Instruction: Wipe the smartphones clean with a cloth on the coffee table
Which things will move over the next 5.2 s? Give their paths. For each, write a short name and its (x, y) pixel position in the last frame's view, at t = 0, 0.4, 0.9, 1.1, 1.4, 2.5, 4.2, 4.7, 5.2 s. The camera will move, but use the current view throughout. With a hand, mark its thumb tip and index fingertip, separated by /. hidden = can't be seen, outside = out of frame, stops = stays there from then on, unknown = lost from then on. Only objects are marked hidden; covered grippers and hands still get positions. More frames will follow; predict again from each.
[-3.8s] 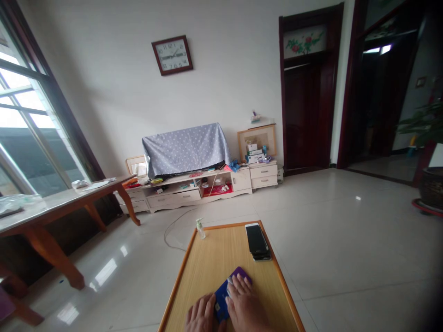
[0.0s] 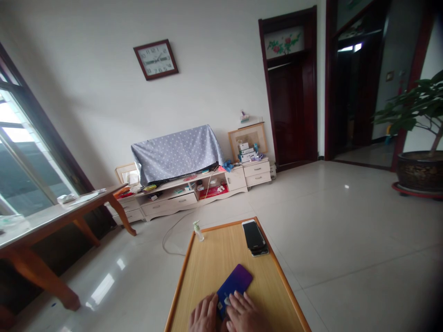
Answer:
small white wiping cloth: (229, 301) (228, 294) (226, 291) (229, 282) (222, 292) (238, 277) (234, 297) (234, 292) (225, 295)
right hand: (227, 325)/(224, 305) (226, 318)/(225, 297) (224, 310)/(222, 292) (229, 296)/(223, 285) (222, 306)/(219, 292) (234, 296)/(230, 282) (232, 325)/(230, 300) (230, 316)/(229, 295) (224, 314)/(221, 297)

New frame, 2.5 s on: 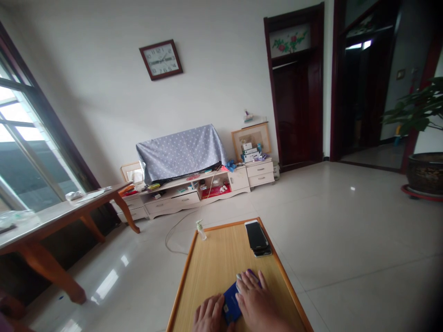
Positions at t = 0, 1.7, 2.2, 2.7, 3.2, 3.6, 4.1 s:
small white wiping cloth: (240, 278) (236, 297) (236, 292) (227, 295) (226, 295) (234, 278) (236, 274)
right hand: (237, 296)/(233, 281) (234, 325)/(233, 300) (232, 316)/(231, 295) (226, 313)/(224, 297) (224, 314)/(220, 298) (229, 295)/(227, 281) (233, 288)/(230, 277)

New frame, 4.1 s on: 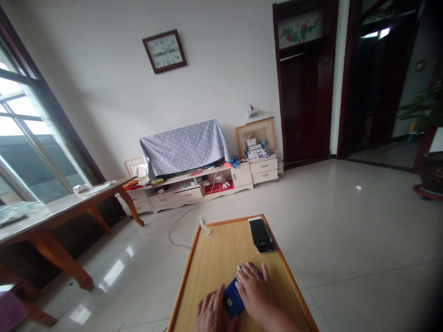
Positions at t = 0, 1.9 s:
small white wiping cloth: (240, 270) (238, 299)
right hand: (237, 284)/(234, 272) (238, 326)/(233, 303)

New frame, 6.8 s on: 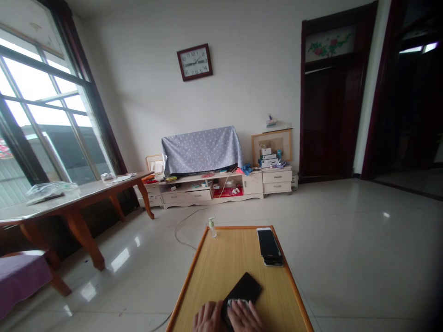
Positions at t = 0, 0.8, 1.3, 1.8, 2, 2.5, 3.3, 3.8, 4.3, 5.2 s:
small white wiping cloth: (234, 302) (245, 283) (240, 287) (234, 294) (231, 295) (243, 282) (232, 306) (245, 297) (235, 310) (241, 305)
right hand: (228, 330)/(227, 309) (238, 305)/(238, 285) (235, 306)/(234, 288) (231, 308)/(227, 292) (227, 312)/(225, 295) (239, 295)/(238, 279) outside/(219, 315) (240, 313)/(240, 295) outside/(224, 321) outside/(236, 308)

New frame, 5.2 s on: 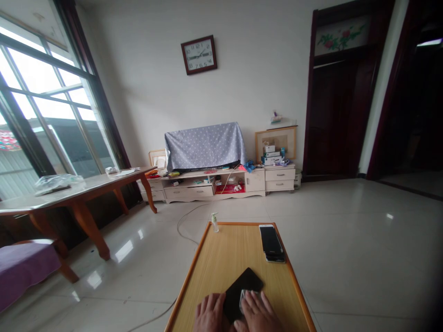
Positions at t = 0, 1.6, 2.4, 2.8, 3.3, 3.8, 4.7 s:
small white wiping cloth: (244, 298) (241, 297) (236, 303) (235, 294) (242, 285) (236, 287) (233, 282)
left hand: (231, 326)/(225, 295) (230, 326)/(225, 295) (223, 321)/(225, 296) (228, 323)/(225, 295) (230, 328)/(225, 295) (231, 327)/(222, 291) (229, 325)/(220, 289)
right hand: (238, 323)/(238, 300) (233, 318)/(234, 300) (226, 325)/(223, 313) (229, 316)/(226, 299) (235, 300)/(234, 286) (235, 298)/(229, 289) (230, 295)/(227, 284)

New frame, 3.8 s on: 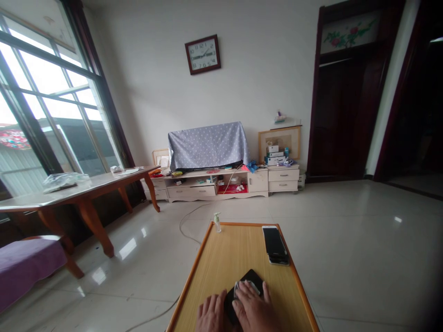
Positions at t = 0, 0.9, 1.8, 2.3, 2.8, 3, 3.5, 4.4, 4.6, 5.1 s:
small white wiping cloth: (239, 289) (237, 283) (244, 281) (253, 274) (243, 282) (239, 287) (247, 277) (239, 295) (246, 283) (247, 290)
right hand: (238, 300)/(232, 290) (234, 297)/(230, 285) (240, 297)/(237, 282) (251, 282)/(251, 271) (241, 293)/(236, 281) (235, 303)/(232, 287) (243, 292)/(241, 277) (229, 316)/(222, 302) (243, 296)/(239, 285) (244, 304)/(239, 290)

